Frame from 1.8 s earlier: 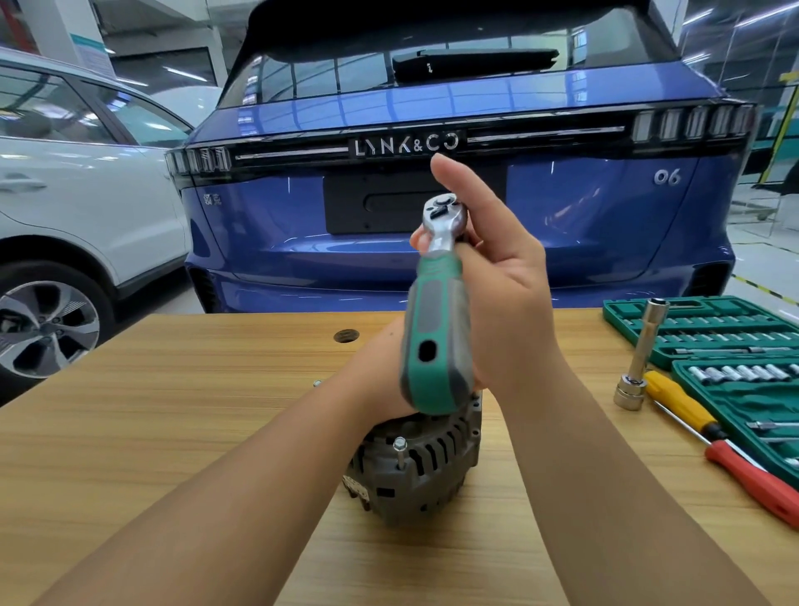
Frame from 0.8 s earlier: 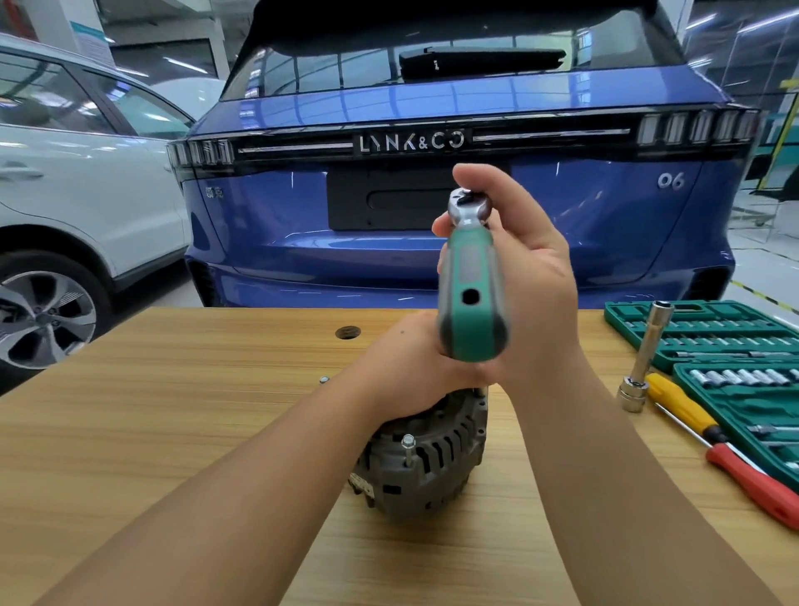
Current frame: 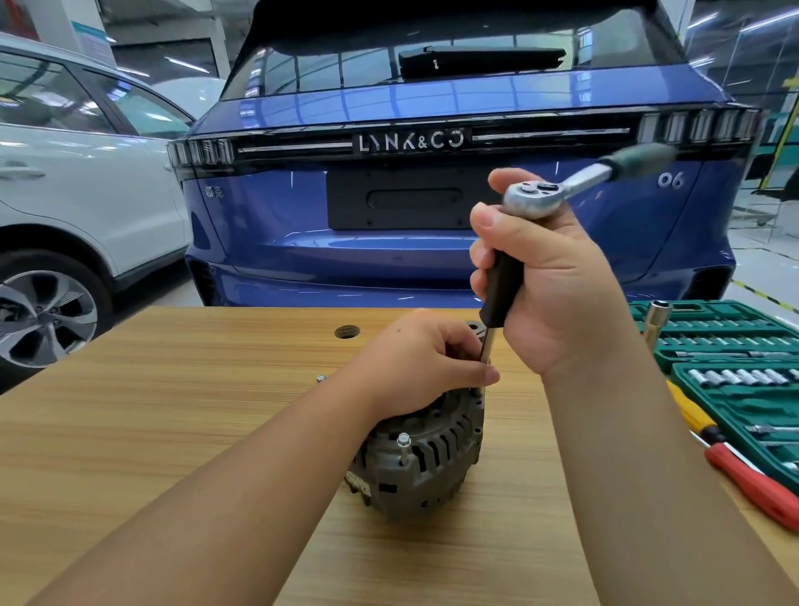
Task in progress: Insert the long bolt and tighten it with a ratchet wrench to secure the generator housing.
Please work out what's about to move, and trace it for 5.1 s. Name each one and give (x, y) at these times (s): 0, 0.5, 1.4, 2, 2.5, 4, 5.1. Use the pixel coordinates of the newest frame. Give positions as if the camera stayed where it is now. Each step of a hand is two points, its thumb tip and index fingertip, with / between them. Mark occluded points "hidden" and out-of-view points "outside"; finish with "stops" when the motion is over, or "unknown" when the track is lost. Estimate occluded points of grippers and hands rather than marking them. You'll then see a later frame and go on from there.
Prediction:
green-handled ratchet wrench with black extension: (559, 190) (517, 227) (497, 225) (560, 197) (510, 227) (485, 194) (533, 189)
right hand: (471, 224)/(481, 184) (498, 197)/(460, 163) (494, 232)/(469, 160) (453, 209)/(471, 161) (499, 194)/(456, 166) (469, 189)/(476, 204) (489, 189)/(491, 223)

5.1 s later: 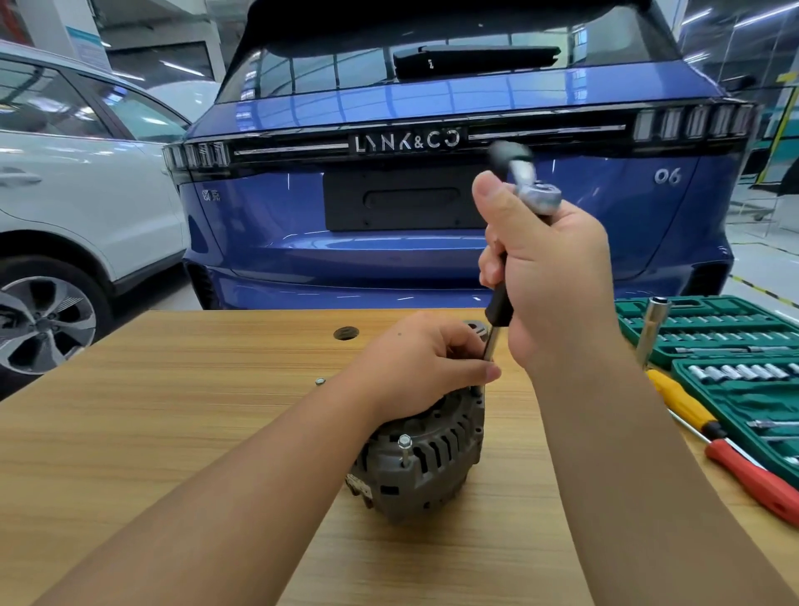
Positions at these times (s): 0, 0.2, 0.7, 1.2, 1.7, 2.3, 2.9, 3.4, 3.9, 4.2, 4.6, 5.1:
green-handled ratchet wrench with black extension: (529, 187) (567, 201) (486, 229) (534, 232) (461, 236) (464, 242) (519, 191) (492, 242) (512, 191) (531, 221) (514, 229) (529, 189)
left hand: (501, 363)/(492, 372) (495, 364)/(489, 368) (495, 368)/(494, 362) (492, 371)/(495, 376) (491, 365)/(486, 361) (486, 370)/(484, 362) (500, 366)/(493, 370) (467, 366)/(504, 373) (499, 366)/(497, 369) stops
right hand: (485, 189)/(487, 222) (455, 218)/(473, 168) (488, 198)/(452, 165) (439, 215)/(460, 150) (459, 202)/(435, 184) (436, 233)/(444, 165) (457, 201)/(462, 221) (445, 236)/(439, 169) (457, 196)/(467, 230) (436, 217)/(453, 154) (484, 191)/(441, 179) (455, 199)/(462, 206)

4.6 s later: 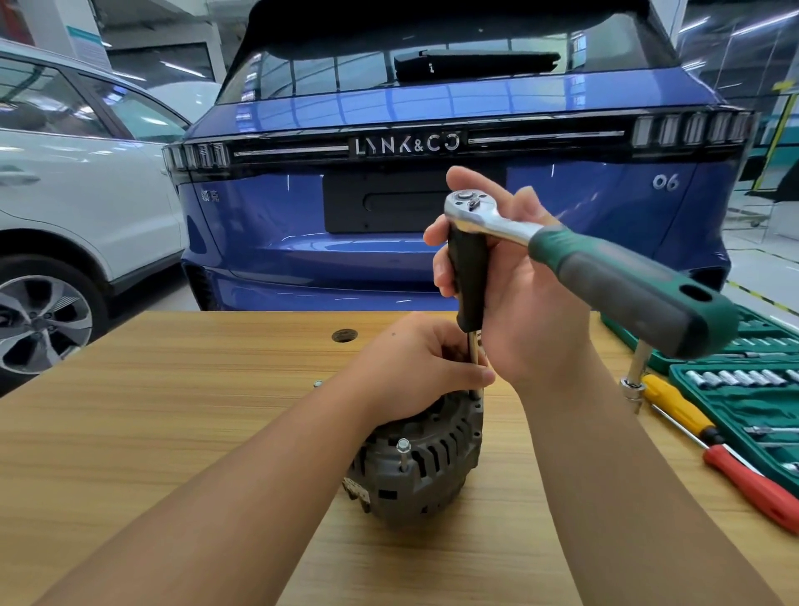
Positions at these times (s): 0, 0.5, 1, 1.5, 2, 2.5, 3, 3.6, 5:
green-handled ratchet wrench with black extension: (514, 232) (530, 193) (507, 228) (501, 232) (551, 197) (528, 224) (478, 197) (503, 231) (427, 205)
left hand: (492, 370)/(485, 374) (494, 371)/(489, 373) (497, 371)/(502, 363) (492, 369)/(483, 365) (492, 370)/(485, 371) (491, 370)/(481, 369) (496, 372)/(493, 372) (493, 369)/(493, 352) (489, 371)/(482, 368)
right hand: (485, 194)/(442, 182) (456, 202)/(463, 209) (456, 226)/(461, 159) (478, 202)/(447, 176) (468, 215)/(475, 178) (504, 212)/(452, 169) (464, 199)/(468, 221) (445, 225)/(461, 152) (449, 202)/(449, 218)

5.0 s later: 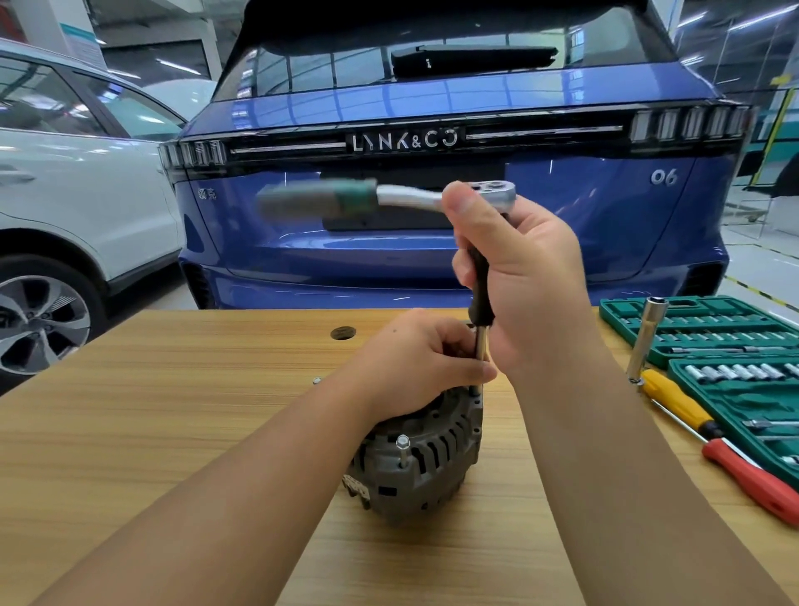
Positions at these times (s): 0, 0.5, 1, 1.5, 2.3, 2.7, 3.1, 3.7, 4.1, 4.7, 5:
green-handled ratchet wrench with black extension: (424, 200) (486, 216) (434, 219) (493, 226) (563, 199) (498, 235) (480, 192) (524, 236) (459, 225) (529, 225) (517, 221)
left hand: (488, 367)/(481, 364) (489, 366)/(487, 364) (495, 369)/(492, 368) (493, 366)/(502, 360) (498, 366)/(490, 369) (488, 366)/(494, 371) (501, 369)/(489, 370) (492, 366)/(489, 367) (496, 369)/(485, 370) (490, 368)/(488, 367) (491, 367)/(482, 369)
right hand: (446, 196)/(446, 213) (433, 233)/(448, 168) (448, 200)/(448, 193) (430, 225)/(448, 159) (448, 211)/(463, 169) (459, 229)/(454, 154) (457, 193)/(465, 214) (436, 227)/(449, 151) (481, 180)/(465, 177) (435, 221)/(444, 170) (472, 202)/(441, 167)

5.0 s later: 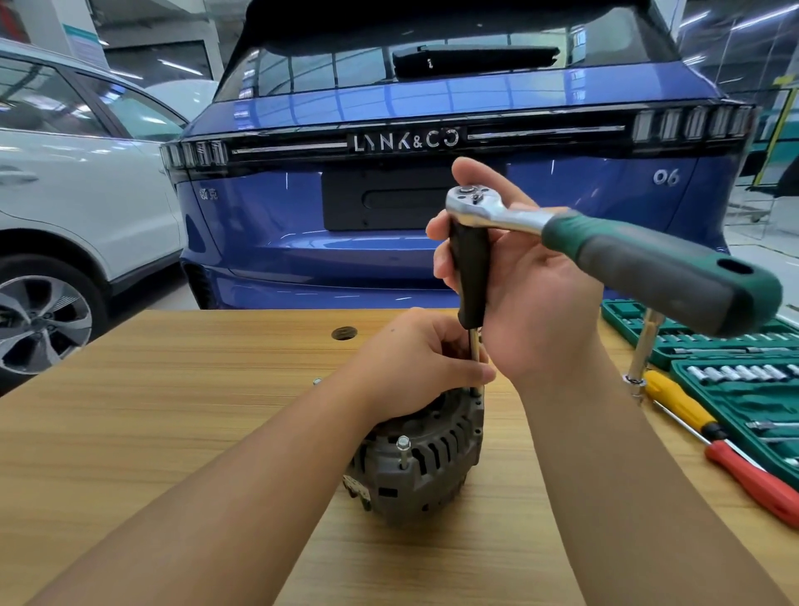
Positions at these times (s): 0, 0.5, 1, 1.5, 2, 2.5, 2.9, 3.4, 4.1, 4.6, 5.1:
green-handled ratchet wrench with black extension: (519, 221) (532, 183) (521, 221) (505, 184) (479, 230) (434, 199) (538, 189) (455, 242) (517, 217) (505, 228) (584, 207)
left hand: (492, 367)/(483, 370) (498, 369)/(487, 365) (492, 365)/(484, 366) (502, 369)/(489, 370) (490, 371)/(499, 356) (501, 370)/(490, 371) (498, 368)/(487, 365) (497, 375)/(498, 360) (495, 367)/(492, 364) (497, 371)/(482, 359) (497, 370)/(483, 367)
right hand: (474, 202)/(443, 166) (457, 220)/(462, 192) (465, 223)/(447, 162) (475, 187)/(482, 208) (427, 237)/(428, 172) (457, 190)/(462, 199) (451, 226)/(468, 174) (455, 207)/(424, 182) (444, 213)/(472, 143) (505, 174)/(450, 169) (470, 206)/(489, 146)

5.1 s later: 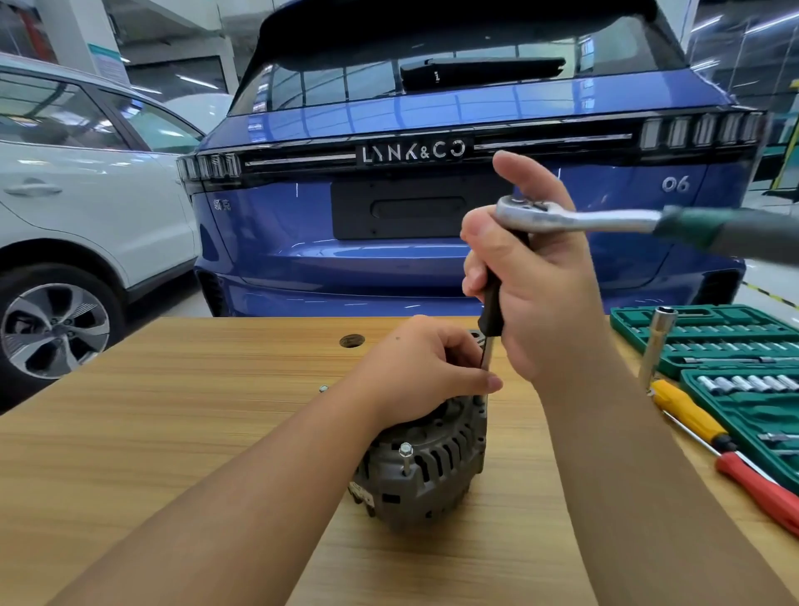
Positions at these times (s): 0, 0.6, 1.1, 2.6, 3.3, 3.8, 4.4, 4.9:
green-handled ratchet wrench with black extension: (581, 221) (519, 243) (548, 200) (517, 231) (511, 198) (495, 234) (487, 203) (489, 234)
left hand: (501, 379)/(486, 376) (498, 379)/(486, 372) (502, 380)/(485, 376) (499, 379)/(494, 367) (502, 379)/(488, 374) (500, 383)/(501, 359) (503, 380)/(487, 379) (498, 381)/(492, 366)
right hand: (470, 220)/(488, 162) (479, 210)/(447, 184) (464, 220)/(468, 197) (441, 232)/(458, 164) (464, 208)/(468, 229) (451, 238)/(461, 168) (465, 207)/(472, 221) (437, 237)/(449, 167)

